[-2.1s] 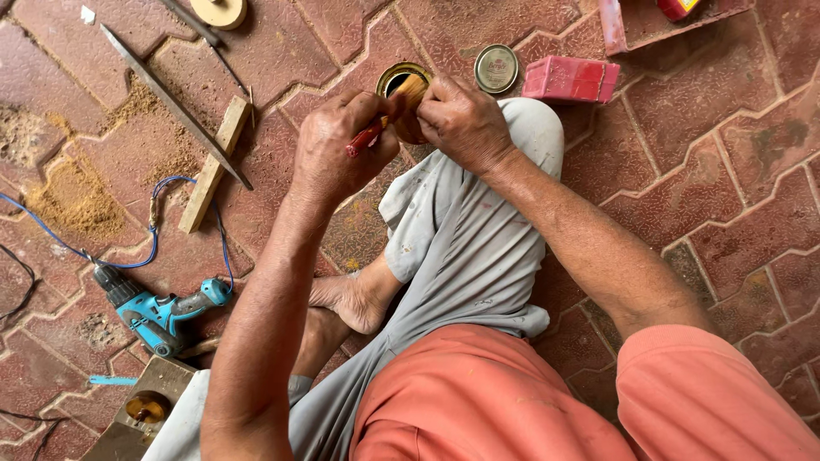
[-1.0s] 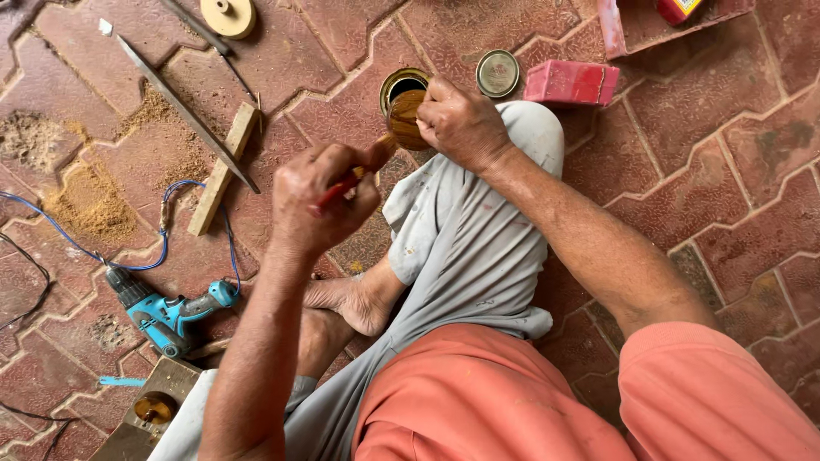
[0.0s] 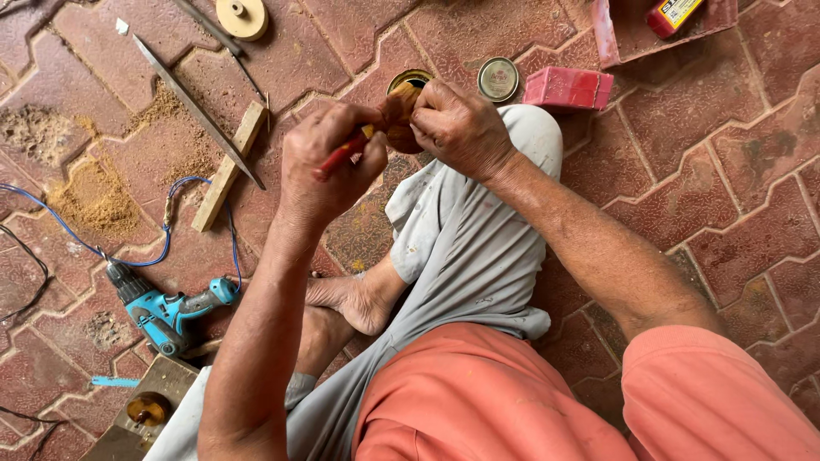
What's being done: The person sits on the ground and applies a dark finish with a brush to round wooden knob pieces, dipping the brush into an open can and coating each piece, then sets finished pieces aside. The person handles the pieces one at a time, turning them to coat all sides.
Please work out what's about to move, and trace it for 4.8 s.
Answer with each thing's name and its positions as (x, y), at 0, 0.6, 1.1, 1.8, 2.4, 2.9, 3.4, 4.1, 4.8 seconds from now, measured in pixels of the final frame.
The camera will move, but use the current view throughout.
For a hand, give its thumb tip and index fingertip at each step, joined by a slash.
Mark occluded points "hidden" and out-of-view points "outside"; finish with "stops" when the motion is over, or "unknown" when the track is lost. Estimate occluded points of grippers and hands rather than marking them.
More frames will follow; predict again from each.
red-handled paintbrush: (359, 138) (305, 181) (326, 176) (305, 184) (324, 139) (295, 157) (248, 167) (330, 204) (343, 207)
round wooden knob with stem: (405, 124) (381, 120) (386, 129) (385, 130) (380, 138) (373, 148) (375, 143) (382, 146) (382, 144)
left hand: (374, 135)/(368, 124) (321, 176)/(318, 162) (335, 168)/(326, 173) (318, 175)/(315, 174) (329, 138)/(336, 126) (296, 150)/(303, 145) (262, 163)/(260, 149) (348, 196)/(337, 189) (362, 198)/(347, 200)
right hand: (415, 124)/(427, 126) (392, 124)/(402, 124) (393, 128)/(405, 130) (396, 129)/(406, 130) (384, 139)/(391, 135) (386, 154)/(395, 151) (386, 148)/(394, 144) (388, 144)/(393, 133) (389, 143)/(396, 134)

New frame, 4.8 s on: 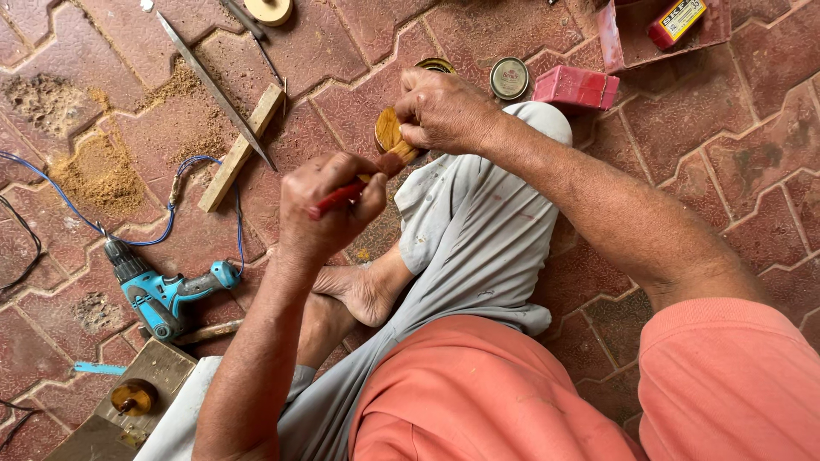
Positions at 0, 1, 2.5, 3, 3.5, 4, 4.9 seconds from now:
red-handled paintbrush: (363, 181) (373, 204) (250, 143) (280, 158) (313, 193) (301, 199) (315, 200)
round wooden knob with stem: (396, 132) (410, 122) (394, 156) (412, 105) (406, 98) (409, 90) (406, 98)
left hand: (381, 173)/(367, 174) (390, 201)/(381, 196) (241, 132)/(242, 136) (276, 153)/(280, 150) (316, 193)/(314, 182) (306, 195)/(303, 186) (332, 193)/(316, 180)
right hand: (404, 131)/(411, 124) (424, 111)/(428, 109) (402, 144)/(405, 143) (442, 107)/(416, 79) (439, 104)/(414, 83) stops

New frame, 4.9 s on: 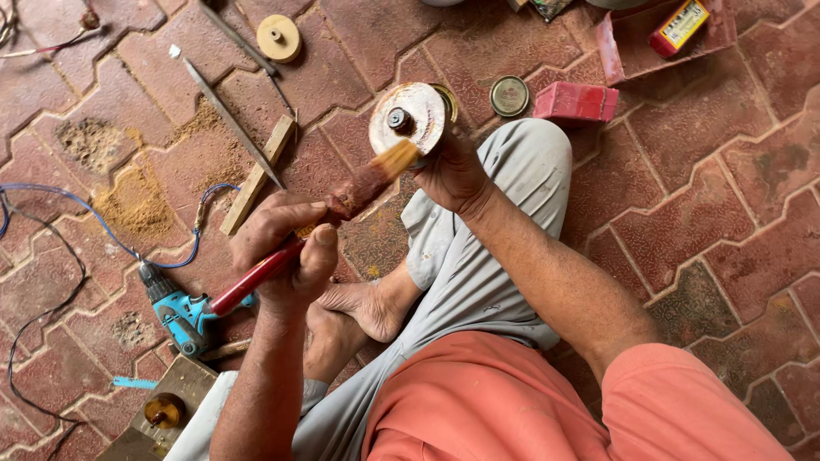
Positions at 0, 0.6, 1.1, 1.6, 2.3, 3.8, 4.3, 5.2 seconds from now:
red-handled paintbrush: (315, 228) (336, 240) (251, 201) (214, 209) (254, 194) (75, 329) (170, 322) (212, 310)
round wooden knob with stem: (407, 123) (399, 129) (406, 137) (406, 156) (399, 173) (337, 180) (274, 205) (291, 209)
left hand: (330, 220)/(316, 209) (349, 239)/(334, 227) (255, 197)/(250, 186) (226, 194)/(234, 196) (278, 180)/(276, 179) (139, 294)/(115, 279) (185, 308)/(166, 302) (222, 307)/(212, 298)
right hand: (441, 123)/(418, 107) (429, 129)/(406, 110) (438, 135)/(408, 116) (428, 143)/(397, 129) (413, 157)/(386, 144) (355, 173)/(335, 160) (284, 199)/(283, 199) (301, 205)/(296, 205)

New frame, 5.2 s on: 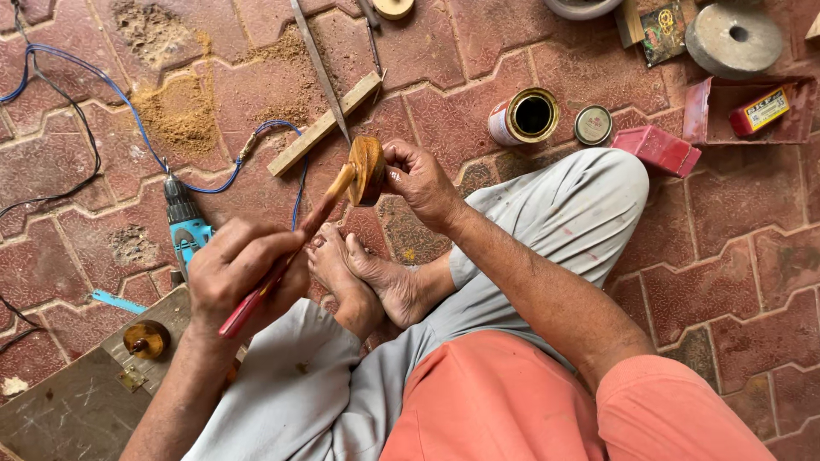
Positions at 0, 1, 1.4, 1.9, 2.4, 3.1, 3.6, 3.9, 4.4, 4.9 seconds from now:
red-handled paintbrush: (288, 251) (191, 255) (168, 276) (199, 311) (181, 337) (139, 417) (172, 372) (171, 374) (160, 353) (133, 342)
round wooden knob with stem: (365, 170) (303, 206) (233, 257) (244, 288) (216, 321) (161, 405) (188, 376) stops
left hand: (295, 251)/(294, 238) (223, 268)/(203, 264) (206, 283)/(180, 282) (228, 311)/(201, 315) (209, 334)/(184, 336) (163, 407)/(137, 412) (187, 371)/(171, 373) (186, 371)/(171, 372) (178, 347)/(159, 351) (153, 337)/(136, 342)
right hand: (379, 169)/(370, 167) (325, 195)/(303, 183) (274, 232)/(254, 226) (277, 268)/(261, 264) (242, 298)/(230, 296) (245, 334)/(234, 313) (256, 306)/(247, 287) (255, 307)/(245, 289) (264, 291)/(253, 278) (380, 207)/(380, 185)

